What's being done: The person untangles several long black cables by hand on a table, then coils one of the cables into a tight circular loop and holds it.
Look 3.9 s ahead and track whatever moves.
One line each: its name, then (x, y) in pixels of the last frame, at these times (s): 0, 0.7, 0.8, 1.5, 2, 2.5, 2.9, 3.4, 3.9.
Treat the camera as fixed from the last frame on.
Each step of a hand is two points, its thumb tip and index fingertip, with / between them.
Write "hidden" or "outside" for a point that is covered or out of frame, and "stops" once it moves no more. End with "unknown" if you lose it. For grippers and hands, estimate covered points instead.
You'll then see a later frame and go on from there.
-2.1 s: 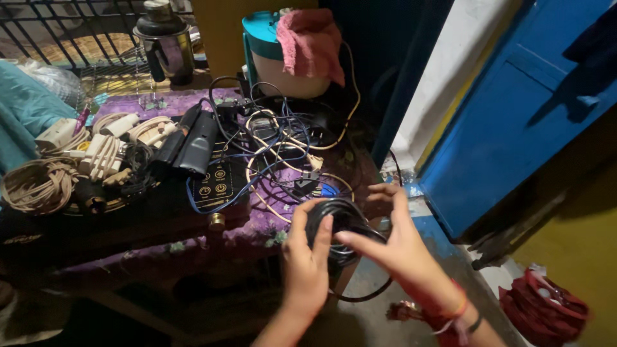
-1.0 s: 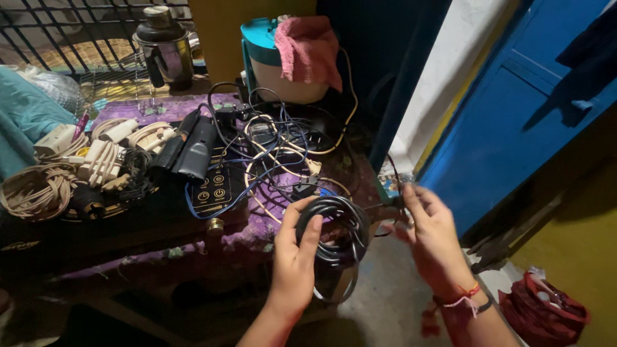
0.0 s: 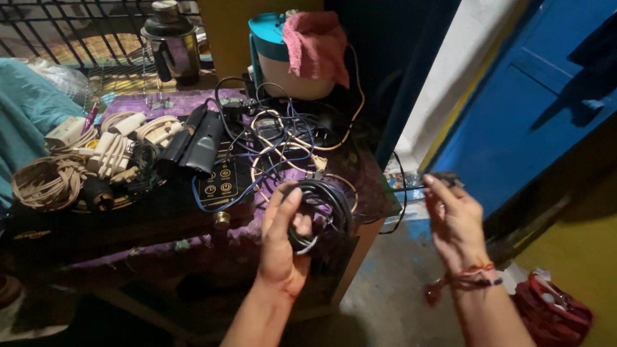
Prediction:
coiled black power cable: (316, 216) (326, 228) (325, 231) (324, 229) (328, 223) (335, 228) (346, 222) (340, 227) (333, 231)
left hand: (295, 194)/(298, 183) (321, 205)/(321, 195) (324, 207)/(323, 198) (324, 210)/(316, 198) (325, 208)/(318, 201) (340, 219)/(328, 210) (346, 217)/(337, 202) (341, 213)/(330, 199) (330, 211)/(322, 199)
right hand: (435, 177)/(436, 179) (474, 150)/(462, 157) (471, 156)/(458, 158) (355, 244)/(346, 196) (347, 248)/(345, 228) (347, 245)/(347, 235) (345, 234)/(342, 198) (339, 244)/(338, 215) (349, 275)/(338, 194)

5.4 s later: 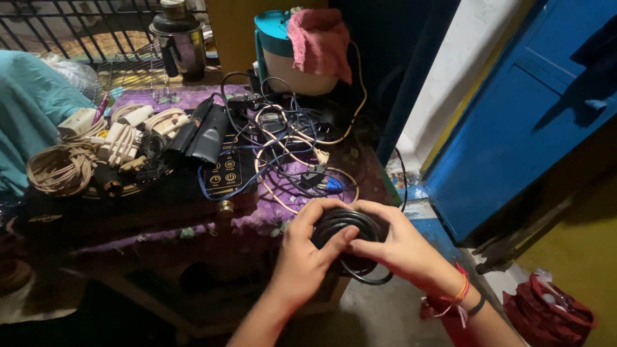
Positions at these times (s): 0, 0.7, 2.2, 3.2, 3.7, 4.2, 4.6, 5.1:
coiled black power cable: (348, 237) (335, 243) (305, 205) (273, 184) (235, 172) (253, 233) (272, 237) (278, 232)
left hand: (357, 231)/(344, 209) (332, 239)/(330, 212) (316, 188)/(315, 186) (282, 169)/(254, 178) (235, 154)/(187, 176) (258, 203)/(261, 213) (266, 215)/(278, 218) (261, 214)/(282, 202)
right hand: (347, 245)/(341, 218) (364, 212)/(356, 215) (357, 200)/(361, 185) (324, 188)/(342, 164) (336, 175)/(373, 166) (342, 246)/(302, 219) (310, 217)/(296, 192) (300, 254)/(280, 204)

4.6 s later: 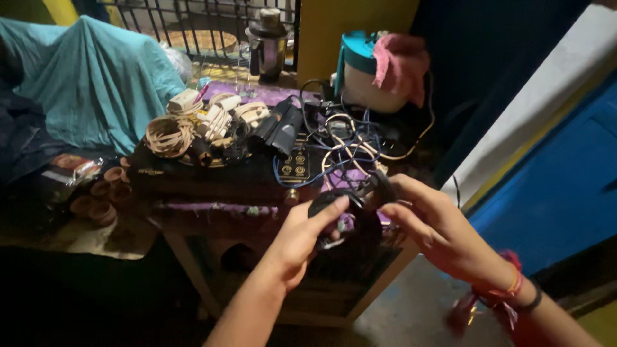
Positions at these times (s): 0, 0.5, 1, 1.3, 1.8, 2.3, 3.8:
coiled black power cable: (344, 224) (350, 220) (369, 221) (361, 221) (344, 218) (339, 213) (249, 158)
left hand: (343, 204)/(349, 210) (339, 202)/(354, 197) (366, 226)/(365, 203) (352, 225)/(341, 207) (336, 226)/(327, 203) (329, 219)/(320, 194) (248, 167)/(229, 140)
right hand: (383, 212)/(373, 190) (367, 243)/(359, 196) (386, 240)/(375, 199) (364, 236)/(368, 211) (346, 227)/(344, 203) (339, 219)/(346, 197) (252, 188)/(267, 138)

